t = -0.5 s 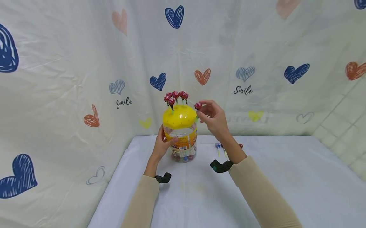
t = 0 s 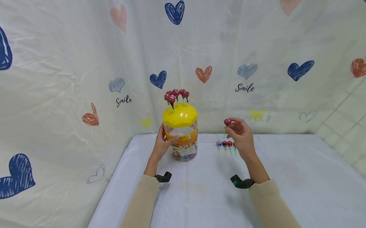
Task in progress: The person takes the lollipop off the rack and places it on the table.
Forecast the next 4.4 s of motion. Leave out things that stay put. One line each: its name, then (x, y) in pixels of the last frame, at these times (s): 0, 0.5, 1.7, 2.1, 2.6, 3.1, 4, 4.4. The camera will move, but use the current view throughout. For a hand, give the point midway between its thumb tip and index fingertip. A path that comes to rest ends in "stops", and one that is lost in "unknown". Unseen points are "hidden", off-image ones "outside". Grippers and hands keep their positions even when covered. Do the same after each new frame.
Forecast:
red lollipop with green stick: (227, 123) (244, 127) (251, 141) (251, 145) (250, 146) (248, 147) stops
right hand: (231, 123) (248, 127) (255, 141) (256, 145) (255, 146) (254, 148) (244, 134) (212, 114)

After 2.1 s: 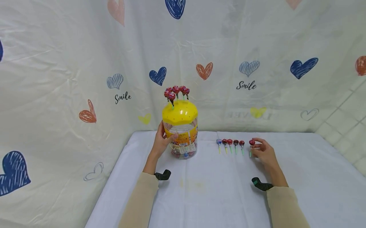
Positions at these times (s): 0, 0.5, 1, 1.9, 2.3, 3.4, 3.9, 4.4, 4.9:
red lollipop with yellow stick: (186, 92) (186, 92) (186, 92) (186, 92) (186, 92) (185, 92) (192, 87) (203, 93) (215, 103)
right hand: (257, 144) (256, 145) (255, 147) (245, 132) (213, 112) (192, 92) (196, 87) (207, 93) (219, 103)

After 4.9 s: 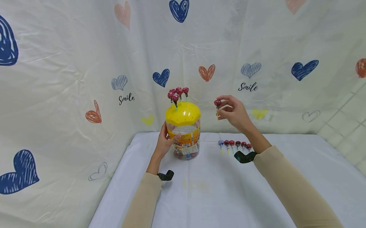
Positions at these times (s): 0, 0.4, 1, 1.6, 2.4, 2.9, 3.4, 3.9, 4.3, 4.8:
red lollipop with yellow stick: (217, 104) (223, 116) (228, 134) (227, 146) (223, 154) (222, 156) (222, 157) (218, 157) stops
right hand: (222, 105) (228, 117) (233, 135) (231, 147) (228, 155) (227, 157) (226, 158) (228, 155) (220, 125) (195, 100)

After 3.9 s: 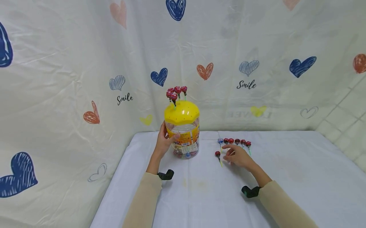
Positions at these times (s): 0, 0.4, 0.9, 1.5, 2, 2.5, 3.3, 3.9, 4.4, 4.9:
red lollipop with green stick: (173, 98) (173, 98) (173, 98) (173, 97) (177, 93) (199, 100) (227, 122) (229, 136) (229, 147) (227, 151)
right hand: (228, 153) (219, 124) (193, 99) (180, 99) (182, 92) (205, 100) (232, 122) (234, 137) (233, 147) (232, 152)

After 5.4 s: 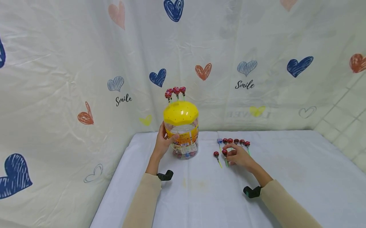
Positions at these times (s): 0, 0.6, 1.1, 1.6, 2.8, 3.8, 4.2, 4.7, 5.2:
red lollipop with yellow stick: (176, 92) (176, 92) (176, 92) (176, 92) (176, 92) (182, 89) (199, 97) (220, 113) (230, 126)
right hand: (229, 154) (228, 156) (229, 154) (218, 121) (184, 93) (187, 89) (203, 97) (224, 114) (233, 127)

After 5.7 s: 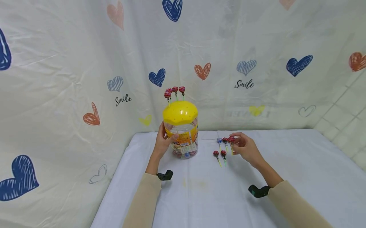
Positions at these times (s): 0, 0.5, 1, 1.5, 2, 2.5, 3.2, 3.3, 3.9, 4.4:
red lollipop with yellow stick: (232, 141) (230, 150) (229, 153) (229, 154) (228, 154) (228, 154) (228, 154) hidden hidden hidden
right hand: (236, 141) (234, 150) (234, 154) (234, 155) (235, 153) (221, 124) (193, 95) (191, 93) (189, 91) (191, 85)

